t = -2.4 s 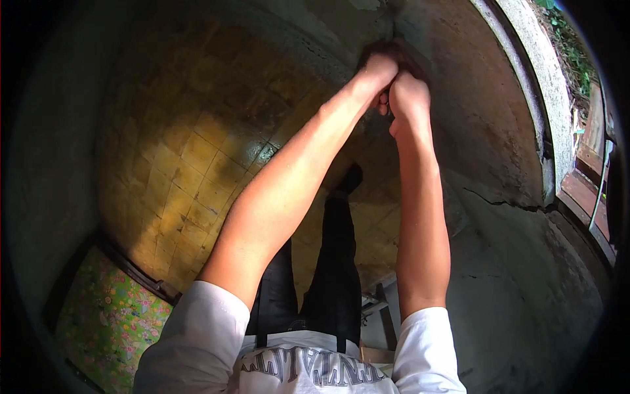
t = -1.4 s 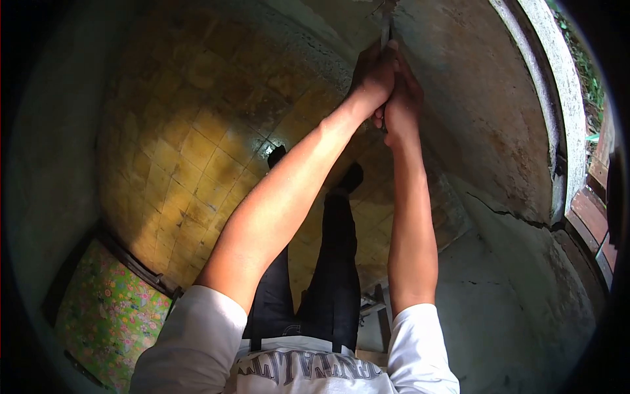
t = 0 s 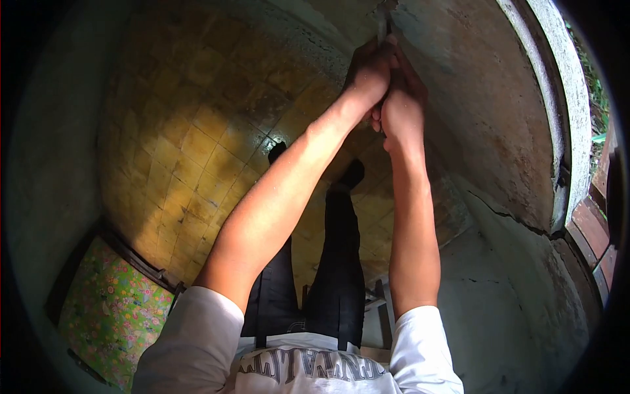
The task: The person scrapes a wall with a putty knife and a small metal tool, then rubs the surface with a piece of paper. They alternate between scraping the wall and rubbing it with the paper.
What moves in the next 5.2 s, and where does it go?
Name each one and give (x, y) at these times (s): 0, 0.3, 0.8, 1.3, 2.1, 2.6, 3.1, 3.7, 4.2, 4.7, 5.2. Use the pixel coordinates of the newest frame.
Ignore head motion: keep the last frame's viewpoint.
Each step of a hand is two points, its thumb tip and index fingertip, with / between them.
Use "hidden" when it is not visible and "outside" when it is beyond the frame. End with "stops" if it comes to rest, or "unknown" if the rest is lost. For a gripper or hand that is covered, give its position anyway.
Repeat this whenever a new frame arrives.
putty knife with black handle: (386, 84) (386, 84) (387, 82) (377, 82) (373, 78) (381, 79) (378, 58) (377, 56) (376, 53) (378, 55) (380, 58)
folded piece of sandpaper: (382, 28) (381, 25) (382, 26) (375, 24) (372, 21) (365, 31) (364, 20) (366, 19) (365, 17) (366, 21) (368, 23)
left hand: (391, 40)/(397, 55) (389, 39)/(397, 56) (389, 36)/(394, 53) (382, 37)/(382, 57) (378, 36)/(383, 54) (371, 43)/(387, 53) (375, 30)/(383, 44) (376, 29)/(382, 42) (377, 27)/(382, 38) (377, 26)/(382, 39) (380, 32)/(387, 45)
right hand: (397, 69)/(388, 48) (396, 64)/(386, 47) (397, 63)/(387, 46) (386, 65)/(377, 49) (382, 60)/(376, 44) (379, 77)/(380, 77) (374, 64)/(367, 63) (356, 65)/(363, 63) (350, 62)/(362, 58) (360, 65)/(364, 64) (368, 67)/(368, 66)

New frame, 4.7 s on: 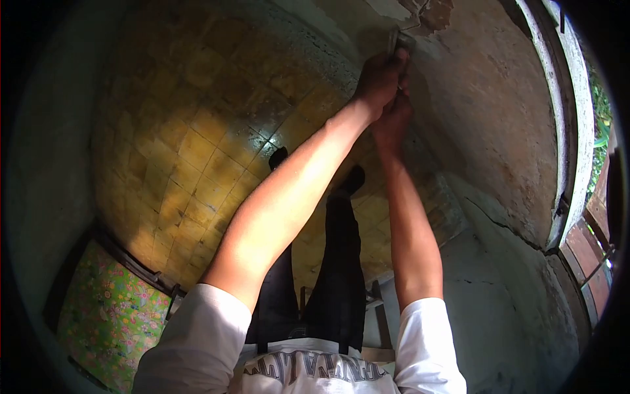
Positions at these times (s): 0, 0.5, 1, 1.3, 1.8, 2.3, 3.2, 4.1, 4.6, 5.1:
putty knife with black handle: (401, 77) (402, 81) (403, 91) (399, 90) (401, 55) (402, 44) (402, 43) stops
folded piece of sandpaper: (393, 41) (394, 43) (396, 41) (394, 38) (393, 32) (390, 30) (391, 34) (390, 27) stops
left hand: (404, 48)/(407, 62) (406, 55)/(410, 68) (403, 49)/(408, 67) (405, 48)/(408, 66) (404, 46)/(402, 61) (403, 42)/(402, 56) (402, 46)/(401, 58) (400, 39)/(395, 53) (398, 43)/(392, 57) (401, 38)/(397, 52)
right hand: (381, 85)/(383, 83) (390, 89)/(387, 86) (404, 100)/(393, 105) (406, 99)/(393, 109) (393, 86)/(371, 92) (390, 82)/(373, 87) (360, 80)/(366, 73) (351, 70)/(355, 64) (355, 75)/(356, 68) (361, 76)/(361, 69)

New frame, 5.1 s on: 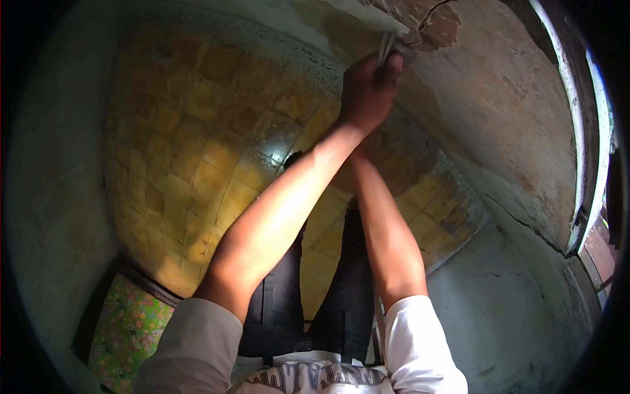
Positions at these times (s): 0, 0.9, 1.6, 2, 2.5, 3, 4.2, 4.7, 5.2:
putty knife with black handle: (404, 52) (403, 62) (401, 56) (405, 54) (402, 53) (403, 54) (421, 121) (427, 124) (433, 127)
folded piece of sandpaper: (385, 47) (387, 50) (386, 51) (387, 45) (386, 47) (385, 48) hidden (449, 115) (433, 90)
left hand: (402, 58)/(399, 72) (402, 63)/(403, 86) (402, 61)/(400, 84) (404, 57)/(403, 79) (401, 59)/(400, 83) (399, 58)/(400, 79) (417, 84)/(429, 99) (435, 135)/(430, 87) (440, 115)/(441, 99)
right hand: (365, 97)/(364, 89) (370, 96)/(373, 96) (370, 93)/(368, 92) (373, 88)/(367, 94) (368, 96)/(372, 91) (371, 94)/(372, 90) (418, 138)/(407, 129) (425, 137)/(429, 102) (436, 125)/(433, 95)

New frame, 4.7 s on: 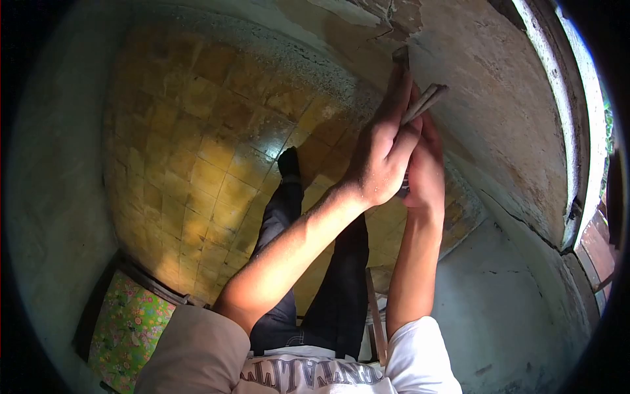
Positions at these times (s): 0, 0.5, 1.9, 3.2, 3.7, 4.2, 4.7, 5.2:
putty knife with black handle: (403, 113) (408, 115) (425, 129) (423, 137) (402, 115) (414, 132) stops
folded piece of sandpaper: (423, 102) (406, 78) (426, 77) (423, 71) (392, 50) (414, 65) (407, 61) (407, 64)
left hand: (409, 123)/(403, 75) (413, 102)/(417, 87) (431, 101)/(434, 98) (430, 101)/(430, 105) (409, 80)/(411, 95) (422, 91)/(421, 100) (420, 91)/(421, 104) (419, 91)/(419, 99)
right hand: (400, 127)/(406, 92) (411, 113)/(408, 84) (433, 115)/(423, 86) (431, 115)/(417, 100) (406, 92)/(389, 82) (426, 110)/(405, 100) (417, 110)/(401, 96) (425, 114)/(402, 103)

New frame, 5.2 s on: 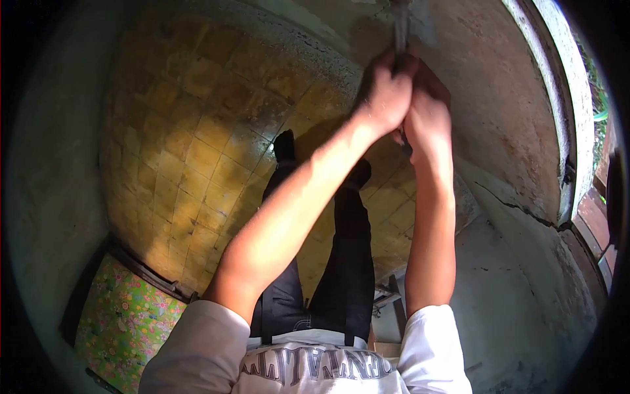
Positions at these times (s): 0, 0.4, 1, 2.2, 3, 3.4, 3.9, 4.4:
putty knife with black handle: (405, 87) (409, 90) (396, 79) (406, 91) (409, 88) (407, 86) (404, 85) (379, 64)
folded piece of sandpaper: (401, 30) (405, 30) (388, 23) (406, 28) (399, 32) (385, 26) (398, 25) (366, 14)
left hand: (411, 50)/(412, 62) (415, 53)/(415, 67) (400, 46)/(403, 58) (414, 50)/(414, 64) (410, 48)/(414, 64) (396, 37)/(401, 51) (406, 44)/(411, 56) (377, 27)/(389, 44)
right hand: (418, 70)/(396, 64) (418, 71)/(398, 66) (407, 59)/(386, 54) (415, 65)/(393, 68) (417, 64)/(395, 55) (402, 51)/(382, 56) (413, 58)/(397, 55) (387, 46)/(377, 37)

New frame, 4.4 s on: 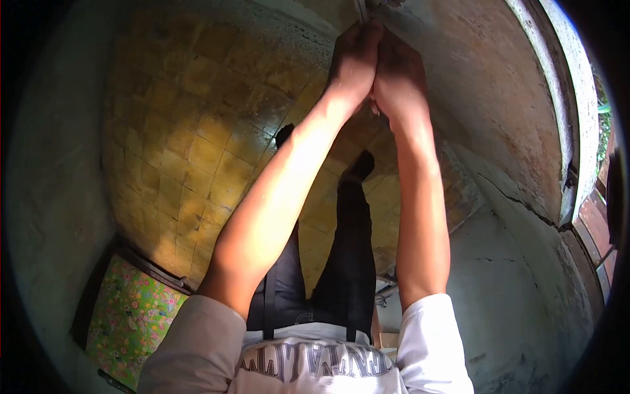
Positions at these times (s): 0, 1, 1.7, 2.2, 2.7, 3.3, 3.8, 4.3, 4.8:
putty knife with black handle: (377, 64) (388, 64) (392, 89) (392, 89) (387, 91) (388, 92) (386, 92) (376, 86) (386, 84)
folded piece of sandpaper: (361, 12) (362, 54) (387, 40) (382, 25) (384, 20) (385, 23) (376, 19) (372, 16) (382, 26)
left hand: (374, 25)/(386, 43) (384, 74)/(379, 55) (386, 68)/(400, 51) (394, 56)/(395, 26) (389, 49)/(397, 23) (385, 46)/(395, 32) (387, 42)/(400, 29) (379, 37)/(396, 29) (381, 32)/(395, 31)
right hand: (385, 45)/(374, 34) (387, 56)/(394, 30) (400, 56)/(405, 33) (404, 45)/(399, 25) (402, 41)/(397, 23) (392, 33)/(386, 18) (392, 37)/(390, 21) (391, 36)/(389, 23) (382, 36)/(384, 25)

